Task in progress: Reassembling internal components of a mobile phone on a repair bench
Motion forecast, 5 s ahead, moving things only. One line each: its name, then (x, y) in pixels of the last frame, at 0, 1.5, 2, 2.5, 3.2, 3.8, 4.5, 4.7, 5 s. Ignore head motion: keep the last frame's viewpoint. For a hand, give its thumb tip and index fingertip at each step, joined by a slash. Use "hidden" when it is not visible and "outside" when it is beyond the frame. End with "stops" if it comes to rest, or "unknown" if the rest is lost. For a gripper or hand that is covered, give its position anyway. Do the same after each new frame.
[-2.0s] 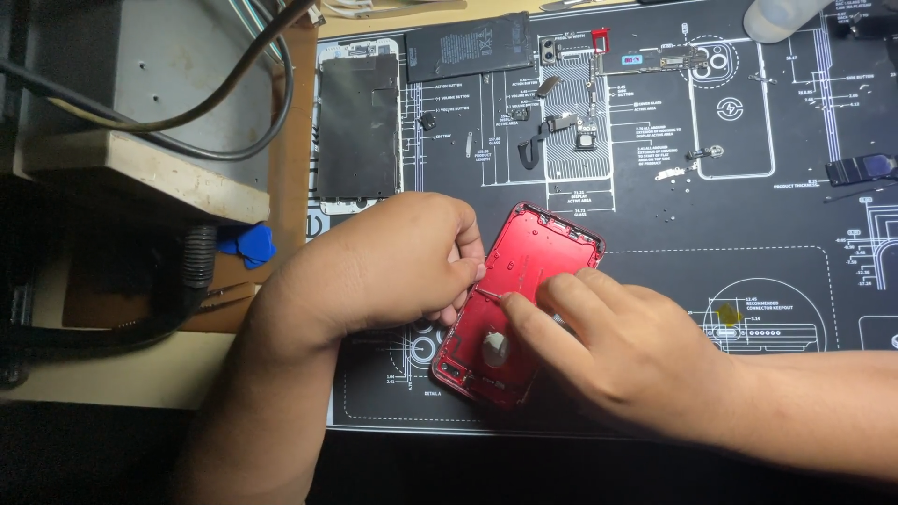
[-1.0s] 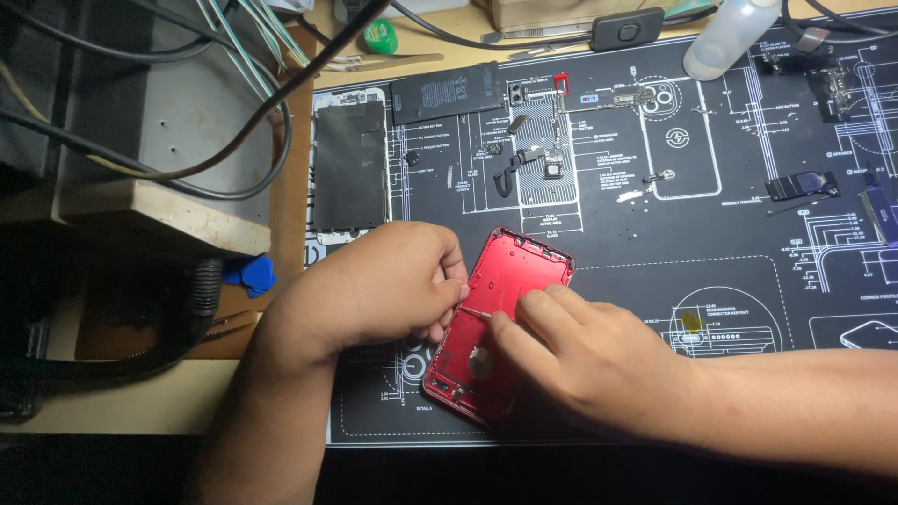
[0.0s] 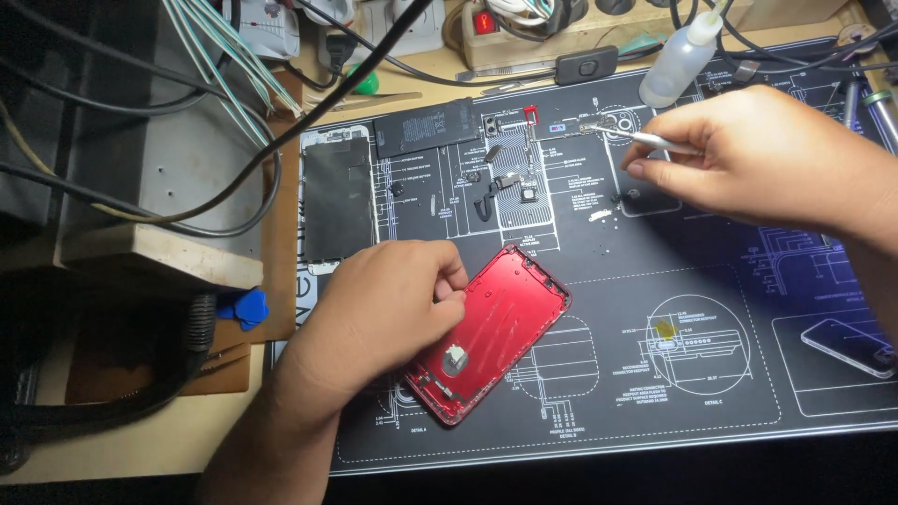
red phone back housing: (485, 334) (495, 334) (494, 337) (489, 337) (493, 336) (498, 336) (513, 327) stops
silver precision screwdriver: (657, 143) (644, 133) (546, 261) (542, 259) (568, 239) (580, 243) (570, 243) (560, 245) (556, 248)
left hand: (440, 298)/(454, 298) (477, 281)/(480, 280) (492, 278)/(501, 267) (498, 282)/(493, 281) (489, 279)/(490, 284) (491, 272)/(489, 277) (513, 272)/(498, 285) stops
right hand: (639, 174)/(638, 183) (649, 157)/(675, 146) (545, 281)/(580, 277) (535, 281)/(563, 279) (548, 261)/(598, 277) (557, 270)/(619, 273) (551, 282)/(562, 283) (545, 275)/(568, 286) (545, 271)/(571, 286)

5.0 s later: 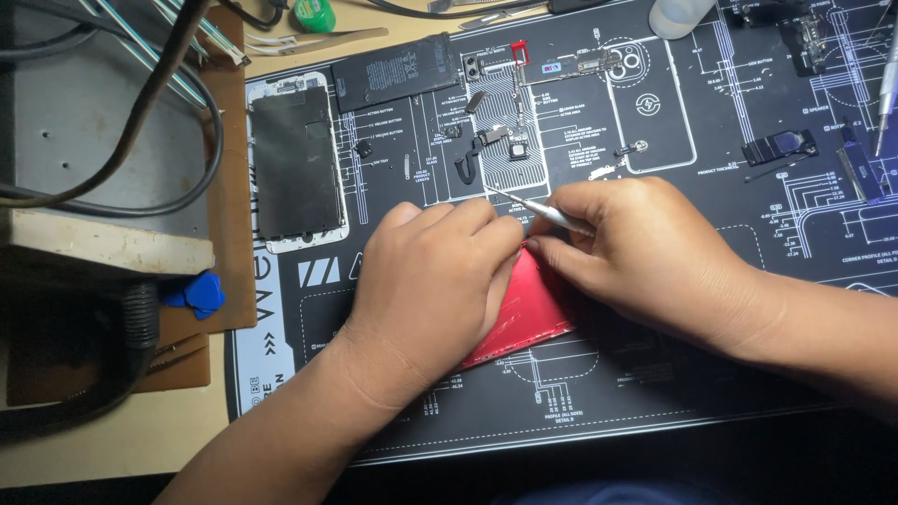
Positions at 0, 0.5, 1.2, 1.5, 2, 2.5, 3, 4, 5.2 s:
red phone back housing: (505, 309) (488, 315) (491, 315) (498, 312) (497, 321) (457, 321) (458, 328) (462, 328) (462, 336)
silver precision screwdriver: (553, 215) (552, 213) (548, 215) (549, 216) (569, 207) (588, 182) (563, 217) (573, 219) hidden
left hand: (510, 243)/(492, 261) (499, 244)/(497, 249) (505, 248)/(501, 250) (513, 250)/(499, 255) (514, 248)/(513, 257) (484, 239)/(497, 265) (485, 246)/(500, 269) (493, 243)/(499, 278) (492, 253)/(496, 283)
right hand: (541, 241)/(571, 258) (544, 240)/(572, 253) (540, 241)/(583, 251) (541, 243)/(582, 253) (538, 240)/(558, 253) (558, 211)/(577, 236) (531, 243)/(603, 264) (540, 247)/(595, 273) (733, 93)/(712, 87)

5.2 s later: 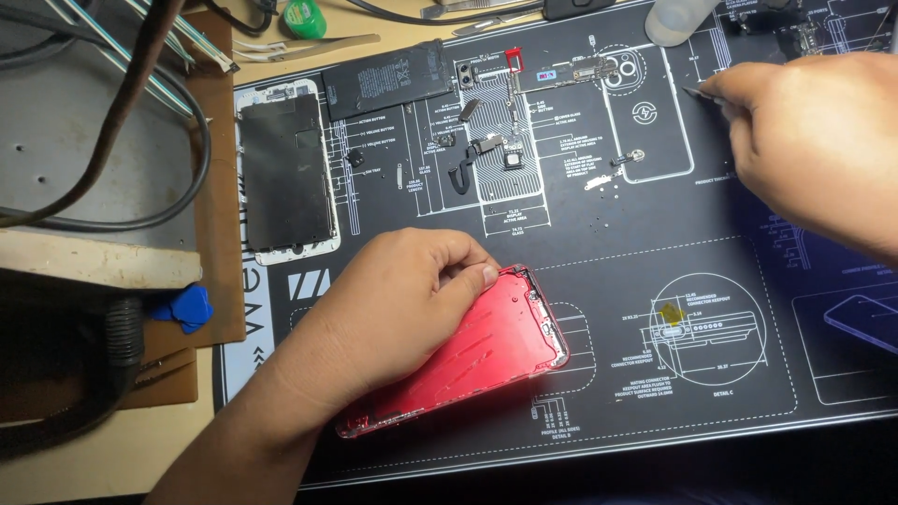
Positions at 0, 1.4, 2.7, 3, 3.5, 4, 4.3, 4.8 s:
red phone back housing: (455, 351) (452, 350) (452, 350) (452, 350) (453, 351) (452, 340) (445, 336) (423, 342)
metal tweezers: (710, 97) (630, 120) (634, 128) (636, 129) (634, 130) (624, 156) (556, 231) (500, 266)
left hand: (485, 265)/(490, 295) (485, 268)/(492, 288) (485, 269)/(494, 289) (487, 268)/(492, 289) (485, 269)/(490, 290) (471, 259)/(477, 282) (460, 258)/(473, 271) (426, 251)/(433, 258)
right hand: (730, 101)/(708, 95) (663, 124)/(601, 109) (679, 125)/(603, 119) (687, 129)/(604, 120) (680, 129)/(603, 120) (671, 162)/(594, 149) (589, 264)/(535, 212) (531, 307)/(498, 244)

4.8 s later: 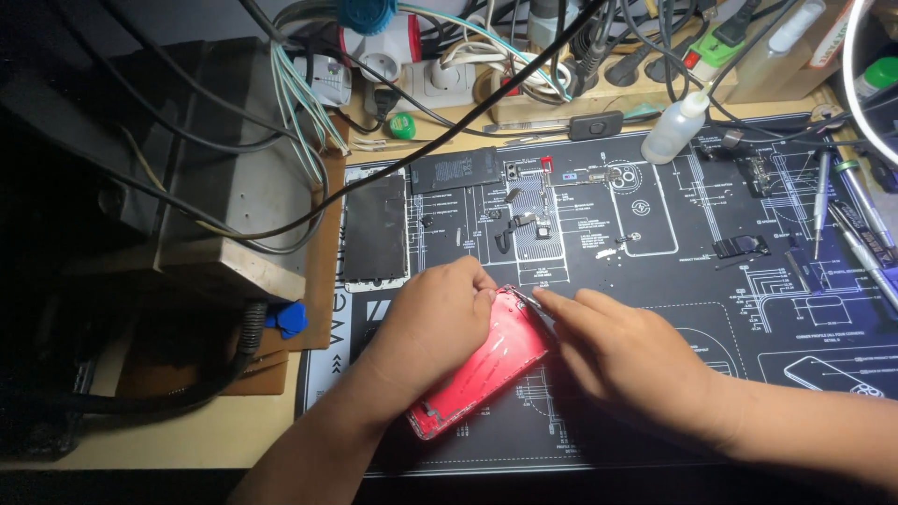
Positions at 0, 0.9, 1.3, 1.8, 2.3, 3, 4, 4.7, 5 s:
metal tweezers: (539, 307) (506, 299) (502, 299) (498, 299) (499, 298) (500, 296) (523, 287) stops
left hand: (484, 292)/(487, 299) (464, 285)/(471, 289) (467, 281)/(470, 288) (471, 279)/(469, 287) (470, 281)/(468, 288) (470, 282)/(469, 288) (474, 289)/(468, 291) stops
right hand: (562, 341)/(538, 291) (531, 333)/(509, 293) (538, 326)/(507, 292) (536, 322)/(503, 291) (536, 321)/(503, 290) (538, 321)/(504, 288) (559, 310)/(526, 278) (555, 311)/(525, 278) (557, 319)/(527, 284)

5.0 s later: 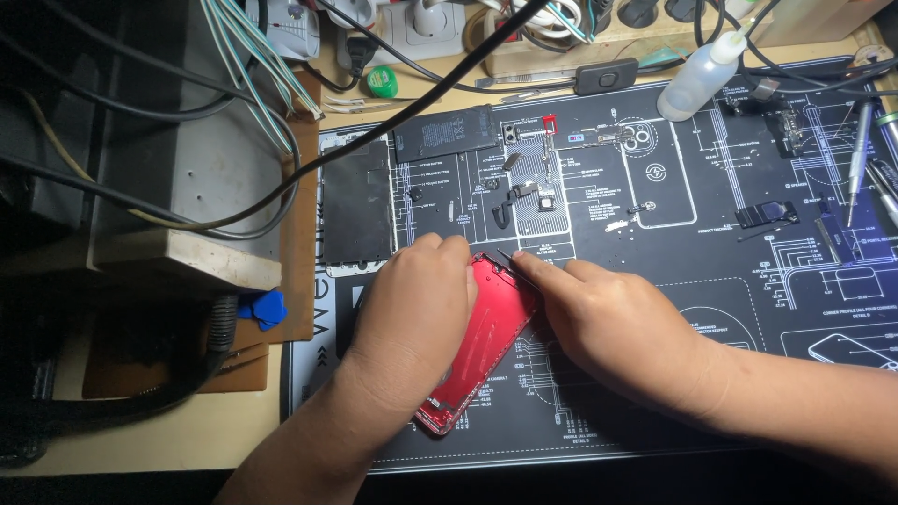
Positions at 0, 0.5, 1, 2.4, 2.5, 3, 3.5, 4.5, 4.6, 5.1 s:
metal tweezers: (518, 268) (511, 269) (525, 261) (527, 272) (529, 274) (542, 277) (532, 269) stops
left hand: (466, 271)/(460, 265) (461, 266)/(454, 277) stops
right hand: (554, 299)/(522, 260) (548, 313)/(515, 254) (557, 301)/(527, 246) (556, 310)/(529, 262) (557, 312)/(530, 263) (584, 305)/(542, 257) stops

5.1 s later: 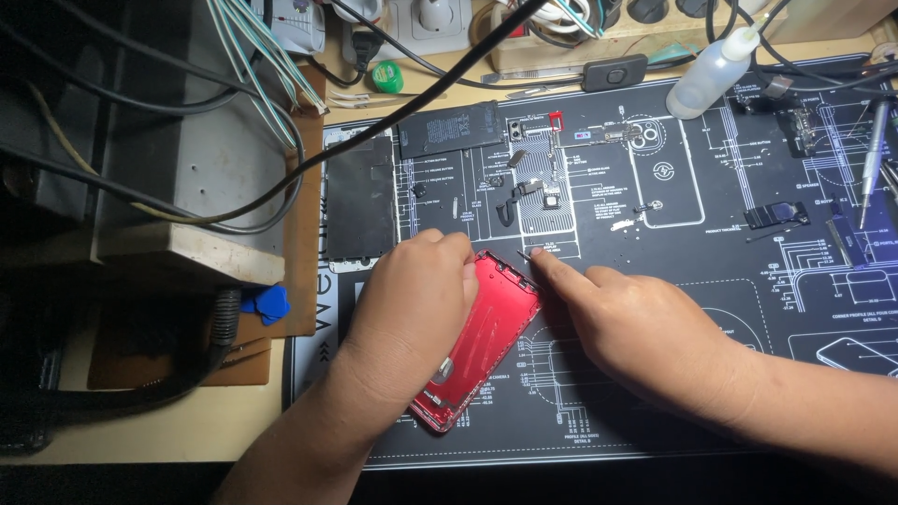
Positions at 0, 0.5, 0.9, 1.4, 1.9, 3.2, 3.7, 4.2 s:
metal tweezers: (537, 267) (532, 272) (526, 283) (528, 282) (524, 282) stops
left hand: (465, 263)/(455, 279) (463, 265)/(456, 278) (478, 266)/(471, 281) (487, 264)/(476, 282) (475, 273)/(475, 287) (493, 275)/(484, 281) (484, 273)/(497, 267) (481, 271)/(492, 268)
right hand: (582, 308)/(541, 256) (573, 311)/(537, 262) (562, 323)/(533, 277) (565, 323)/(535, 275) (566, 322)/(531, 276) (565, 327)/(530, 273) stops

